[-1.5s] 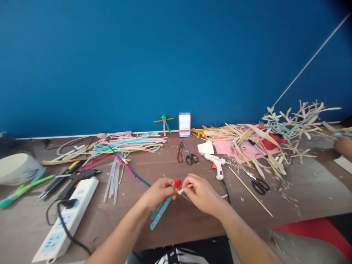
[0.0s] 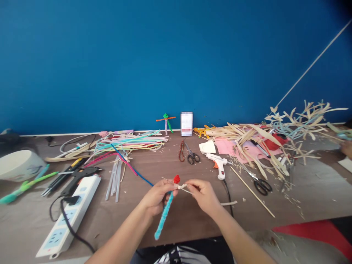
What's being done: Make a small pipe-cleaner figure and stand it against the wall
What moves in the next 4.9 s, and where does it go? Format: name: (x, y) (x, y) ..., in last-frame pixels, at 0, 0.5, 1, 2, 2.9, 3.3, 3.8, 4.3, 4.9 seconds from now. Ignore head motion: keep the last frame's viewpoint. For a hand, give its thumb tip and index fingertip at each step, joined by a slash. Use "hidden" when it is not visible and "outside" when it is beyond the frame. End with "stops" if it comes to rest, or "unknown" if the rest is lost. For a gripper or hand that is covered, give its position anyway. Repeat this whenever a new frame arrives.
pipe-cleaner figure with red head and blue legs: (169, 201) (166, 200) (168, 197) (173, 201) (172, 194) (163, 184) (174, 184) (178, 181) (181, 186)
beige pipe cleaner: (201, 196) (211, 200) (206, 199) (184, 191) (217, 195) (229, 195) (203, 212) (200, 208) (204, 208)
left hand: (179, 186)/(176, 194) (176, 182)/(174, 191) (177, 181)/(175, 189) (180, 190)/(180, 192) (175, 177)/(177, 181) (165, 172)/(167, 171) (174, 174)/(175, 172) (172, 179)/(169, 173) (184, 170)/(188, 167)
right hand: (188, 185)/(183, 187) (187, 191)/(180, 191) (187, 198)/(180, 199) (184, 190)/(186, 193) (190, 191)/(182, 186) (202, 178)/(196, 176) (189, 172)/(189, 168) (190, 166)/(190, 169) (187, 164)/(187, 165)

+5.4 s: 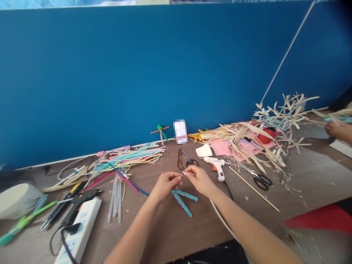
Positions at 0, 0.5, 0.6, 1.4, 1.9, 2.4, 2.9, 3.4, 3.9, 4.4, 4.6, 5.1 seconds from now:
beige pipe cleaner: (212, 205) (209, 205) (208, 204) (206, 203) (207, 204) (207, 207) (207, 205) (184, 180) (201, 186) (221, 193) (229, 196) (227, 197)
right hand: (187, 173)/(184, 174) (184, 175)/(184, 178) (183, 176)/(184, 178) (182, 177)/(184, 178) (182, 177)/(184, 179) (183, 177)/(184, 179) (183, 179)/(184, 181) (186, 180)/(186, 183) (188, 180)/(186, 183) (185, 179)/(189, 186) (184, 181)/(188, 187) (184, 182)/(186, 190)

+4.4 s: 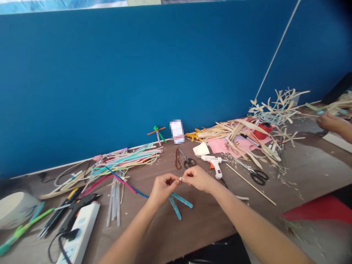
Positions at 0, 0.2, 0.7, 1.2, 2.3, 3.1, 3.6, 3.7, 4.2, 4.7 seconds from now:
pipe-cleaner figure with red head and blue legs: (174, 198) (174, 198) (174, 198) (178, 199) (169, 206) (170, 206) (172, 208) (172, 208) (171, 208) (169, 213)
beige pipe cleaner: (217, 191) (225, 192) (223, 194) (217, 188) (217, 200) (216, 201) (212, 195) (211, 194) (189, 191) hidden
white hot glue gun: (214, 163) (214, 163) (214, 163) (213, 163) (201, 173) (213, 155) (211, 155) (212, 155) (213, 162) (213, 162)
left hand: (179, 181)/(181, 183) (178, 180)/(180, 181) (178, 179)/(180, 180) (185, 180)/(185, 182) (183, 189)/(185, 188) (184, 189)/(184, 189) (185, 190)/(185, 190) (184, 190)/(185, 190) (185, 189)/(186, 189) (184, 194)/(186, 196)
right hand: (182, 178)/(186, 185) (181, 180)/(185, 186) (181, 181)/(184, 189) (214, 167)/(219, 166) (213, 179)/(211, 176) (217, 161)/(219, 163) (211, 161)/(216, 161) (212, 161)/(217, 162) (191, 197)/(188, 192) (188, 190)/(188, 192)

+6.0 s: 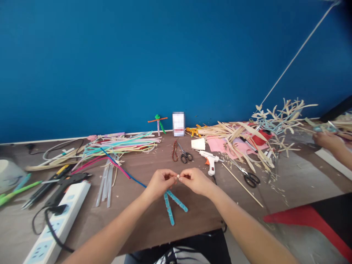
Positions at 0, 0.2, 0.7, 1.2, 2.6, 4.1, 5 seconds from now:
pipe-cleaner figure with red head and blue legs: (170, 198) (170, 198) (170, 178) (167, 181) (176, 179) (184, 190) (193, 178)
beige pipe cleaner: (179, 177) (179, 176) (184, 159) (173, 144) (197, 176) (170, 200) (195, 227)
left hand: (178, 179)/(179, 180) (178, 178)/(179, 179) (169, 163)/(168, 162) (156, 171)/(153, 171) (163, 203)/(162, 208) (168, 198)/(167, 201) (176, 191)/(175, 196)
right hand: (180, 179)/(182, 184) (180, 179)/(182, 185) (186, 170)/(183, 161) (175, 196)/(182, 201) (168, 195)/(167, 197) (180, 222)/(171, 203) (177, 192)/(179, 191)

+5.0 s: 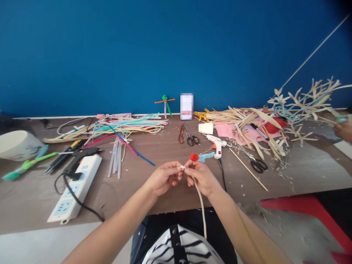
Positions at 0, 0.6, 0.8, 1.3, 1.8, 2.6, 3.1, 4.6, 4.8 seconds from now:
pipe-cleaner figure with red head and blue legs: (201, 157) (198, 209) (203, 195) (198, 158) (201, 157) (194, 175) (182, 171) (176, 158) (174, 161)
beige pipe cleaner: (201, 199) (210, 184) (214, 167) (223, 162) (186, 167) (188, 156) (203, 160) (212, 179) (225, 188)
left hand: (184, 168)/(182, 172) (179, 191)/(181, 192) (180, 181)/(182, 184) (179, 161)/(179, 164) (178, 161)/(179, 162) (177, 159)/(178, 162) (174, 148)/(174, 152) (182, 146)/(184, 139) (180, 149)/(185, 143)
right hand: (184, 168)/(186, 168) (188, 180)/(186, 180) (187, 170)/(187, 170) (193, 177)/(188, 177) (188, 168)/(183, 171) (187, 154)/(182, 148) (176, 152)/(179, 155) (189, 143)/(187, 143) (190, 146)/(190, 147)

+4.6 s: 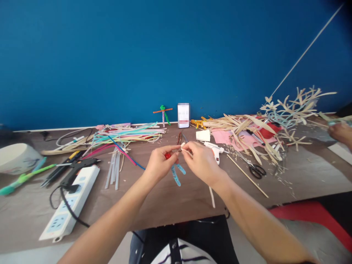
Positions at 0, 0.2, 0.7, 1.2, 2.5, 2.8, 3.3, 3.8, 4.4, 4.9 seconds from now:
pipe-cleaner figure with red head and blue legs: (174, 166) (172, 170) (161, 173) (169, 166) (183, 157) (184, 156) (178, 153) (199, 213) (174, 157) (181, 156)
beige pipe cleaner: (210, 187) (223, 196) (216, 204) (214, 213) (202, 216) (200, 215) (177, 172) (179, 165) (184, 184) (187, 181)
left hand: (179, 155)/(181, 148) (178, 158)/(182, 152) (170, 172)/(179, 175) (174, 169)/(173, 170) (173, 172)/(172, 176) (175, 173)/(174, 176) (169, 176)/(167, 181) (176, 207)/(175, 212) (163, 168)/(164, 171) (168, 171)/(168, 174)
right hand: (186, 151)/(184, 151) (187, 154)/(187, 155) (182, 170)/(182, 170) (177, 176)/(176, 180) (176, 173)/(173, 172) (182, 176)/(175, 173) (182, 177)/(177, 171) (178, 157)/(178, 160) (203, 190)/(187, 185) (189, 190)/(184, 174)

